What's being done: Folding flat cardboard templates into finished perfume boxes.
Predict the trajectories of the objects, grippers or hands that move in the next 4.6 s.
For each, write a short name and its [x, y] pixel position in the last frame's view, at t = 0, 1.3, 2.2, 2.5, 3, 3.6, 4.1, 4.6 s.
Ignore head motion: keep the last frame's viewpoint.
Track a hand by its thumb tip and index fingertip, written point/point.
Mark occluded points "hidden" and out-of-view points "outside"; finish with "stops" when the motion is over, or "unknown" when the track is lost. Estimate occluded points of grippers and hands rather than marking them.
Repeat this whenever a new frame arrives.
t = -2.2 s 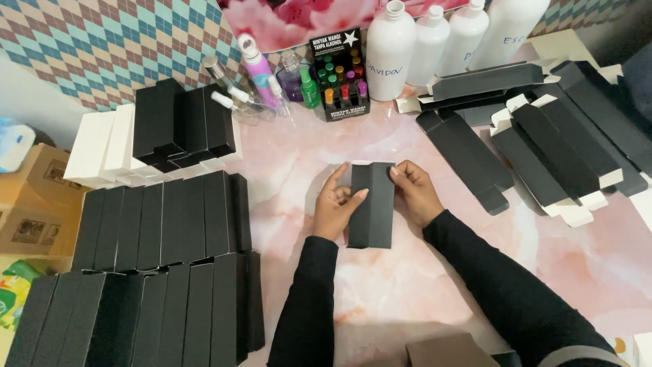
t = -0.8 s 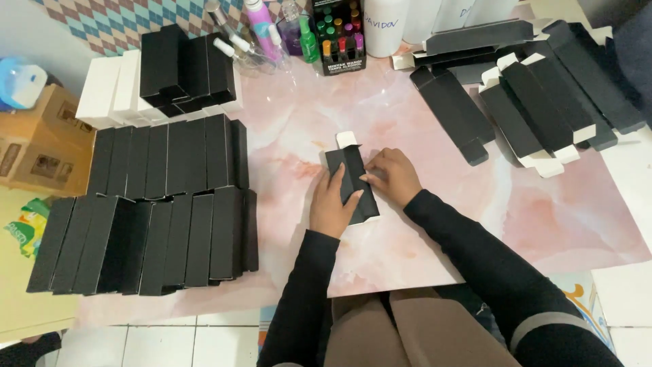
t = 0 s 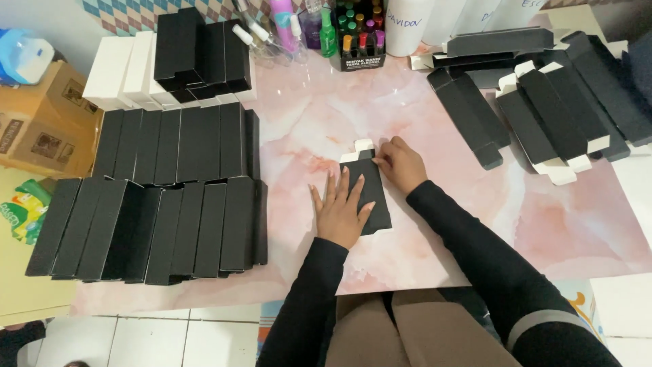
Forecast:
black cardboard perfume box: [366, 195] [364, 192] [401, 192] [391, 198] [389, 205] [388, 204] [389, 203] [395, 175]
left hand: [374, 201]/[362, 177] [360, 198]/[354, 174] [399, 210]/[389, 175] [391, 221]/[387, 189] [387, 219]/[389, 198] [391, 219]/[375, 203] [389, 218]/[386, 209] [377, 218]/[372, 212]
right hand: [376, 160]/[382, 159] [373, 211]/[378, 210] [401, 207]/[406, 182] [401, 214]/[405, 180] [404, 214]/[401, 195] [405, 207]/[407, 198] [410, 212]/[400, 207] [441, 198]/[460, 204]

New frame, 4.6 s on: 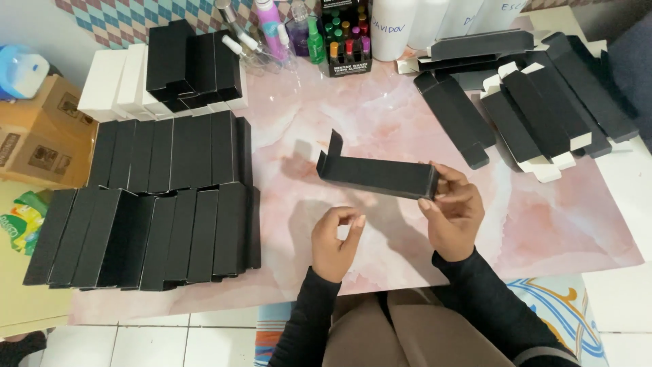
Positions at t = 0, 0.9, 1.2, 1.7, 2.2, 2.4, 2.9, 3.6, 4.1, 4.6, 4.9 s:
black cardboard perfume box: [378, 176] [363, 221] [364, 225] [364, 228] [366, 226] [364, 222] [362, 202] [359, 200] [234, 215] [156, 243] [148, 250]
left hand: [363, 219]/[358, 213] [368, 246]/[361, 215] [365, 242]/[360, 219] [368, 245]/[352, 229] [362, 242]/[362, 232] [363, 243]/[356, 219] [369, 245]/[360, 214] [355, 250]/[343, 228] [211, 271]/[188, 271] [120, 281]/[102, 283] [113, 271]/[102, 279]
right hand: [423, 197]/[441, 202] [376, 234]/[368, 215] [372, 238]/[370, 220] [373, 235]/[372, 228] [374, 240]/[368, 232] [371, 228]/[368, 220] [359, 170]/[365, 162] [350, 168]/[358, 164] [214, 179]/[214, 169] [132, 211]/[126, 196] [135, 210]/[125, 196]

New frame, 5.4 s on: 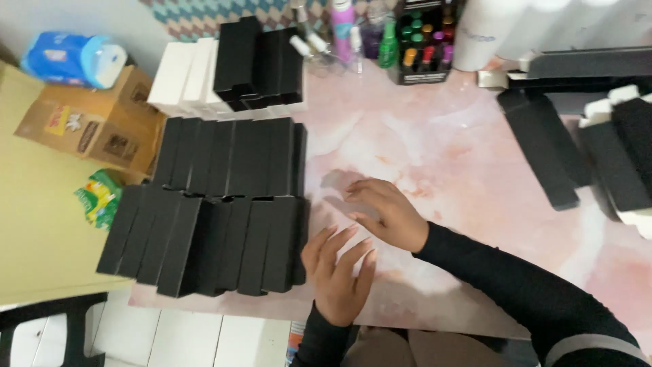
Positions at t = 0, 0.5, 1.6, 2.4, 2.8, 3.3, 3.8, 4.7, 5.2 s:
black cardboard box template: [544, 147] [544, 147] [511, 160] [435, 214] [433, 214] [432, 213] [432, 213] [429, 218] [430, 228]
left hand: [371, 249]/[368, 245] [518, 241]/[534, 201] [537, 142]/[526, 124] [453, 219]/[448, 190] [452, 219]/[445, 190] [452, 219]/[445, 190] [437, 215]/[433, 184] [432, 217]/[418, 193] [443, 226]/[433, 199]
right hand: [352, 215]/[346, 199] [502, 225]/[509, 204] [527, 165]/[526, 154] [461, 207]/[461, 203] [459, 177]/[465, 174] [462, 245]/[469, 246] [443, 225]/[455, 203] [427, 238]/[437, 208] [458, 220]/[462, 213]

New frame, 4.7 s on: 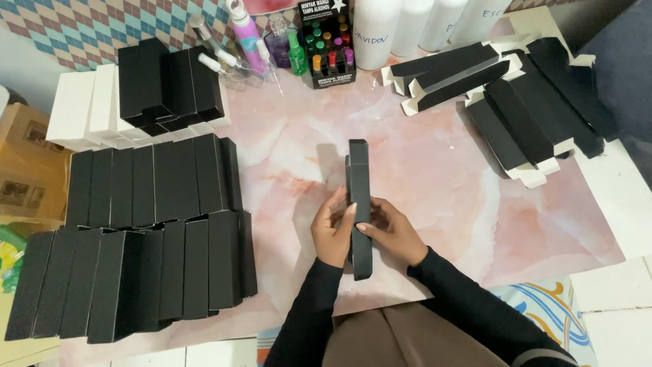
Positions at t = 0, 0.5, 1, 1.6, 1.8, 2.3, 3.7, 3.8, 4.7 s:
black cardboard box template: [359, 208] [363, 216] [363, 217] [362, 217] [364, 217] [369, 213] stops
left hand: [355, 206]/[340, 187] [369, 212]/[357, 190] [369, 212]/[360, 189] [369, 213]/[359, 190] [368, 212]/[360, 188] [373, 214]/[363, 187] [382, 218]/[373, 191] stops
right hand: [355, 226]/[360, 197] [384, 205]/[387, 198] [371, 181]/[376, 178] [390, 259]/[395, 260] [382, 238]/[387, 225] [381, 221]/[385, 210] [393, 213]/[393, 212] [395, 224]/[394, 223] [388, 219]/[390, 206]

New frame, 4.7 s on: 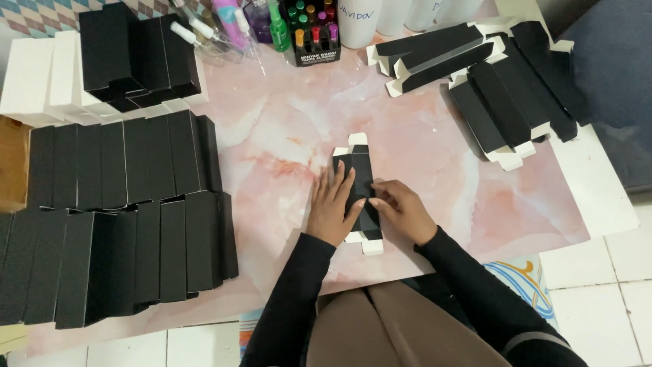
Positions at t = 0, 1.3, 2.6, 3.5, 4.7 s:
black cardboard box template: [357, 194] [362, 192] [336, 184] [352, 184] [351, 196]
left hand: [363, 201]/[353, 169] [379, 205]/[367, 178] [338, 162]/[318, 140] [351, 163]/[323, 129] [346, 156]/[342, 156]
right hand: [371, 199]/[373, 186] [376, 159]/[381, 157] [352, 194]/[348, 173] [358, 145]/[364, 146] [351, 155]/[350, 154]

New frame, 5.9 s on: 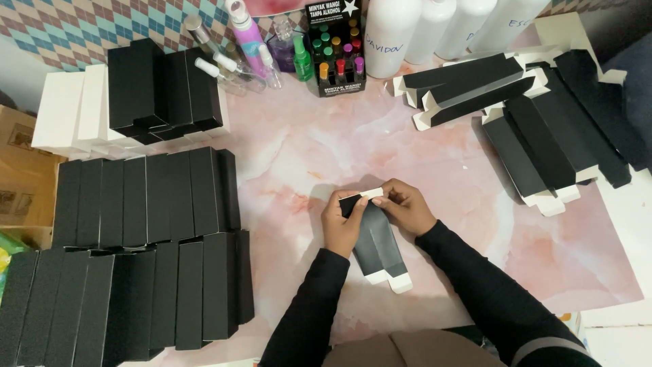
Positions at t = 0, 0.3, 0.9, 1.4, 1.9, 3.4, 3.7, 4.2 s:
black cardboard box template: [374, 236] [375, 236] [374, 196] [383, 186] [369, 233] [378, 240] [378, 240] [365, 235]
left hand: [364, 195]/[359, 196] [366, 196]/[358, 195] [351, 195]/[339, 175] [340, 197]/[338, 181] [366, 203]/[353, 180] [364, 201]/[362, 195] [359, 199]/[364, 190] [331, 192]/[334, 174]
right hand: [373, 197]/[378, 199] [374, 197]/[383, 198] [400, 177]/[405, 161] [394, 189]/[385, 196] [380, 188]/[380, 177] [372, 196]/[374, 194] [375, 193]/[378, 194] [377, 219]/[378, 209]

